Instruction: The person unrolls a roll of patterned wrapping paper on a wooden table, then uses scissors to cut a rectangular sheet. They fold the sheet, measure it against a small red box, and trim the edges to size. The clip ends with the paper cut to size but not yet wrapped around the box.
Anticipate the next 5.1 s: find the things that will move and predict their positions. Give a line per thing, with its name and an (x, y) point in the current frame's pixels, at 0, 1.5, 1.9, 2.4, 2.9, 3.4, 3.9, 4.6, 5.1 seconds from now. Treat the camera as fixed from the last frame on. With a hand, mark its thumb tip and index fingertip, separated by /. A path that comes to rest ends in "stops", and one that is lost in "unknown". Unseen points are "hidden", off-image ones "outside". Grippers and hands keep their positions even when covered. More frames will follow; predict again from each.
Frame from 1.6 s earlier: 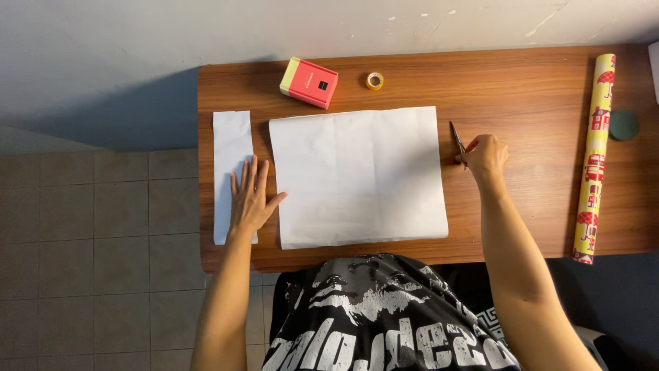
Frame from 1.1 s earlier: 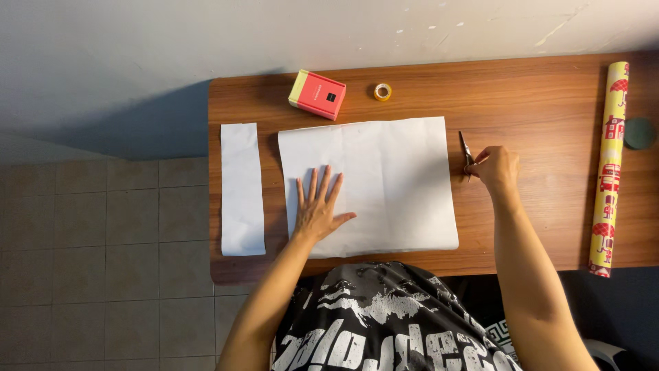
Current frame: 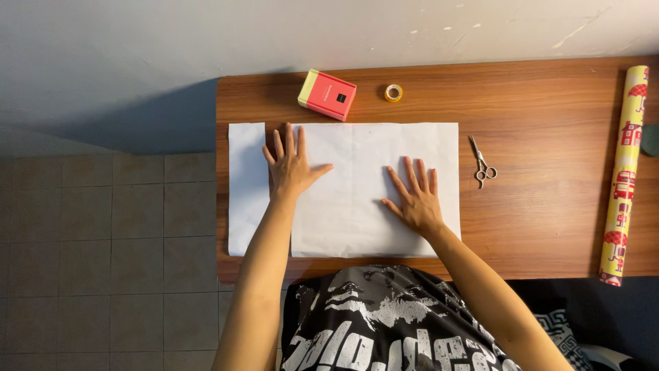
small metal scissors: (481, 165) (479, 158) (477, 164) (458, 172) (416, 225) (364, 215) (377, 261) (366, 257) (365, 255)
large white-backed wrapping paper sheet: (375, 190) (367, 181) (368, 182) (374, 190) (382, 183) (392, 180) (395, 178) (391, 175) (395, 173)
left hand: (332, 168)/(298, 128) (359, 228)/(369, 210) (358, 228)/(368, 211) (372, 245)/(379, 218) (375, 234)/(368, 221) (367, 218)/(377, 217) (352, 239)/(322, 211) (342, 237)/(321, 215) (348, 228)/(317, 219)
right hand: (383, 201)/(390, 167) (483, 167)/(487, 159) (477, 176)/(490, 163) (457, 183)/(455, 178) (413, 237)/(409, 228) (365, 240)/(362, 227) (372, 271)/(375, 271) (360, 267)/(359, 273) (360, 267)/(359, 271)

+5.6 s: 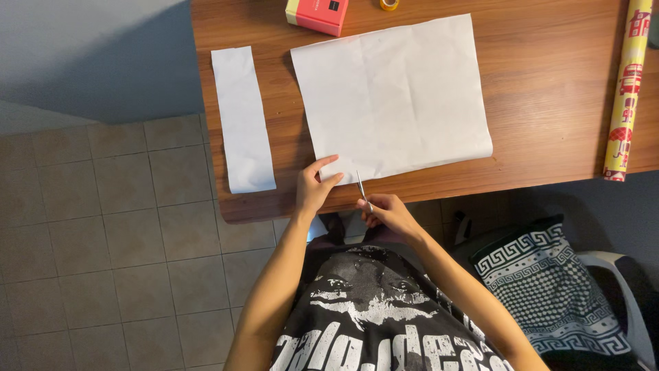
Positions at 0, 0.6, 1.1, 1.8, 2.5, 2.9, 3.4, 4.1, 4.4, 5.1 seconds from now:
small metal scissors: (364, 194) (357, 193) (358, 189) (358, 190) (355, 183) (354, 181) (353, 175) (354, 176) (352, 176) (352, 170)
large white-backed wrapping paper sheet: (392, 99) (392, 99) (397, 107) (396, 114) (399, 120) (396, 118) (397, 124) (400, 130) stops
left hand: (340, 178)/(336, 159) (344, 179)/(338, 157) (347, 184)/(341, 160) (343, 175)/(337, 150) (346, 178)/(339, 153) (345, 179)/(337, 153) (341, 169)/(332, 144) (340, 164)/(331, 139) (339, 164)/(330, 139) (338, 159)/(327, 134)
right hand: (361, 202)/(358, 209) (353, 206)/(354, 209) (354, 197)/(354, 205) (353, 201)/(353, 206) (351, 192)/(354, 202) (349, 192)/(352, 200) (350, 181)/(349, 188) (349, 183)/(353, 193) (347, 184)/(352, 194) (345, 176)/(350, 185)

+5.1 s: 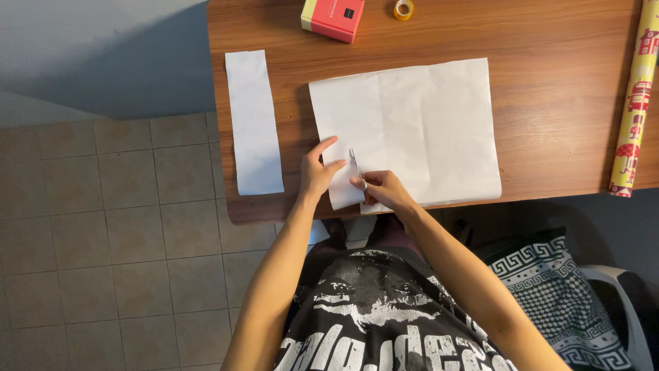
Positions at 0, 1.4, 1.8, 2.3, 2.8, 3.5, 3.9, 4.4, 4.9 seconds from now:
small metal scissors: (358, 173) (359, 169) (358, 168) (357, 166) (356, 161) (355, 156) (354, 159) (355, 151) (354, 150)
large white-backed wrapping paper sheet: (406, 137) (410, 151) (411, 150) (409, 153) (410, 155) (409, 157) (410, 157) (412, 161) (413, 163)
left hand: (345, 162)/(335, 137) (348, 162)/(338, 141) (349, 162)/(338, 141) (345, 155)/(337, 134) (347, 157)/(336, 135) (344, 147)/(334, 126) (343, 144)/(332, 122) (344, 144)/(333, 117) (345, 147)/(332, 114)
right hand: (352, 179)/(356, 188) (352, 173)/(360, 190) (351, 175)/(357, 188) (350, 173)/(356, 184) (349, 172)/(357, 183) (346, 161)/(352, 176) (346, 168)/(352, 177) (347, 157)/(353, 171) (346, 157)/(358, 171)

